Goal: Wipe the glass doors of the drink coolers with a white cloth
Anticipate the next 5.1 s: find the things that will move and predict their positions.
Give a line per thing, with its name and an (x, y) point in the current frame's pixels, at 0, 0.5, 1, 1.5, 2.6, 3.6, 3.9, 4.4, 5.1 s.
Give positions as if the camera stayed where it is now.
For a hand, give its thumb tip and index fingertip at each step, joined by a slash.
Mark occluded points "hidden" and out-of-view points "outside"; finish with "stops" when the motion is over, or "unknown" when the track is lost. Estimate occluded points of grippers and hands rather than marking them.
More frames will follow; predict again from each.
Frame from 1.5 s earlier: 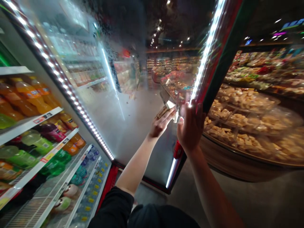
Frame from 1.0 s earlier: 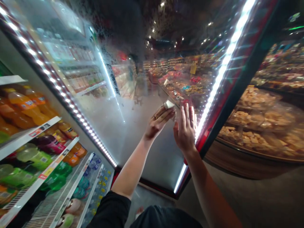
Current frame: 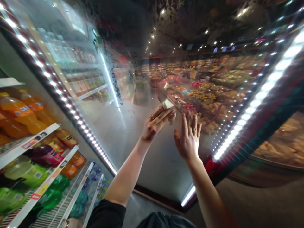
white cloth: (167, 107) (155, 108) (144, 105) (133, 105) (123, 105) (108, 105) (105, 101) (99, 100) (102, 106)
glass cooler door: (164, 92) (160, 92) (155, 95) (150, 93) (144, 91) (132, 91) (132, 92) (128, 91) (129, 90)
left hand: (165, 118)/(177, 111) (154, 118)/(162, 111) (144, 116)/(150, 107) (133, 116)/(137, 109) (126, 116)/(126, 109) (111, 113)/(112, 107) (108, 109)/(110, 102) (102, 109)/(101, 101) (103, 113)/(103, 108)
right hand: (176, 128)/(184, 114) (168, 129)/(175, 115) (162, 131)/(168, 117) (150, 130)/(153, 117) (137, 127)/(137, 114) (124, 126)/(121, 114) (127, 124)/(125, 113) (115, 124)/(112, 113) (117, 123)/(114, 112)

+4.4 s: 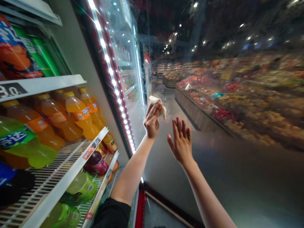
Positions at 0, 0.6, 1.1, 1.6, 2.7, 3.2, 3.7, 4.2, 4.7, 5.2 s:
white cloth: (157, 104) (157, 111) (143, 105) hidden (128, 106) (131, 107) (142, 118) (143, 120) (147, 119) (154, 121)
glass cooler door: (199, 95) (199, 93) (197, 94) (196, 93) (182, 96) (179, 96) (178, 100) (178, 104) (183, 104) (189, 104)
left hand: (158, 115)/(161, 106) (156, 120)/(161, 114) (145, 114)/(148, 108) unknown
right hand: (169, 134)/(174, 121) (169, 132)/(175, 121) (160, 128)/(165, 115) (160, 128)/(164, 115) (163, 128)/(164, 116) (164, 129)/(165, 115) (164, 128)/(166, 114) (164, 128)/(165, 113) (178, 144)/(185, 129) (179, 143)/(188, 129)

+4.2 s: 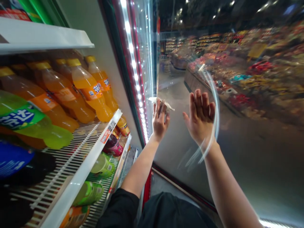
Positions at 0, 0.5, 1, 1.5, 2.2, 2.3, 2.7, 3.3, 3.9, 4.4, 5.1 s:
white cloth: (160, 103) (164, 102) (174, 104) (179, 102) (186, 104) (187, 107) (200, 100) (214, 112) (240, 107) (273, 112) (276, 114)
glass cooler door: (211, 82) (217, 83) (224, 83) (233, 85) (246, 83) (251, 83) (260, 85) (264, 82) (282, 79) (288, 83) outside
left hand: (166, 114)/(165, 102) (167, 111)/(172, 100) (175, 116)/(180, 103) (179, 115)/(186, 101) (185, 118)/(196, 103) (188, 120)/(198, 105) (197, 115)/(214, 99) (211, 125)/(229, 110) (231, 126)/(261, 112) (255, 132)/(302, 121) (263, 135)/outside
right hand: (185, 113)/(192, 94) (200, 131)/(216, 115) (200, 130)/(217, 115) (201, 128)/(216, 113) (214, 134)/(236, 122) (213, 133)/(235, 122) (223, 140)/(245, 128) (230, 140)/(249, 126) (251, 148)/(293, 141) (257, 148)/(298, 139) (299, 161)/outside

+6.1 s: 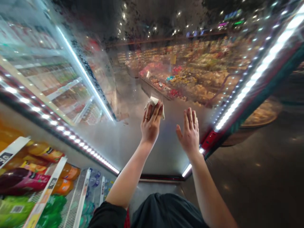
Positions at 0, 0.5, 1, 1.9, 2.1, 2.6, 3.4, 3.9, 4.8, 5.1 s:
white cloth: (155, 103) (166, 103) (171, 103) (170, 102) (173, 98) (171, 97) (179, 106) (184, 107) (202, 110) (198, 104)
glass cooler door: (150, 79) (150, 80) (149, 77) (159, 77) (159, 76) (159, 76) (162, 75) (161, 78) stops
left hand: (157, 115)/(164, 102) (165, 115)/(175, 104) (168, 115)/(179, 105) (170, 114)/(178, 104) (169, 113)/(179, 102) (170, 112)/(178, 101) (175, 114)/(188, 106) (180, 116)/(194, 107) (199, 119)/(216, 110) (195, 116)/(207, 104)
right hand: (177, 125)/(185, 111) (181, 125)/(189, 111) (183, 125)/(188, 109) (191, 125)/(194, 110) (192, 125)/(194, 110) (196, 126)/(196, 111) (202, 125)/(202, 111) (211, 125)/(221, 111) (207, 123)/(229, 111) (206, 123)/(212, 110)

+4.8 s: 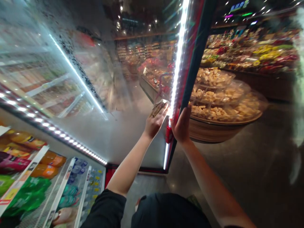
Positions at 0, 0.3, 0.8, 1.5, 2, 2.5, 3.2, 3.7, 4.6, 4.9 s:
white cloth: (161, 106) (155, 101) (153, 111) (151, 115) (155, 114) (157, 55) outside outside outside outside
glass cooler door: (123, 79) (124, 78) (125, 80) (127, 76) (124, 83) (107, 68) (64, 38) (56, 33) (76, 36) (78, 39)
left hand: (161, 115)/(170, 106) (156, 112)/(160, 101) (154, 118)/(160, 110) (152, 121)/(160, 116) (155, 121)/(164, 117) (158, 75)/(177, 55) outside outside outside outside
right hand: (170, 119)/(184, 108) (170, 119)/(173, 107) (171, 119)/(174, 107) (166, 122)/(164, 112) (169, 126)/(167, 117) (173, 92)/(173, 72) (178, 16)/outside (178, 15)/outside (122, 20)/outside (124, 21)/outside

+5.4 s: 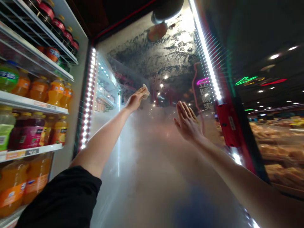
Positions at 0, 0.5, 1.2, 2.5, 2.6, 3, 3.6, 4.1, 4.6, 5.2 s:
white cloth: (144, 91) (144, 96) (143, 99) (120, 103) (120, 106) (109, 109) (102, 112) (97, 114) (99, 117) (107, 117)
glass cooler door: (154, 127) (156, 126) (159, 126) (147, 127) (148, 127) (141, 128) (139, 128) (139, 129) (134, 131) (134, 133)
left hand: (144, 97)/(150, 90) (143, 101)/(148, 92) (140, 105)/(147, 97) (120, 109)/(125, 101) (119, 112)/(125, 105) (109, 112)/(114, 105) (102, 115)/(106, 108) (98, 117)/(102, 111) (100, 121)/(104, 114) (107, 120)/(111, 113)
right hand: (175, 118)/(177, 102) (171, 120)/(172, 105) (152, 121)/(151, 109) (126, 125)/(125, 113) (125, 125)/(124, 113) (119, 126)/(117, 114) (115, 130)/(112, 119) (114, 131)/(113, 120) (124, 136)/(117, 124) (125, 137)/(122, 124)

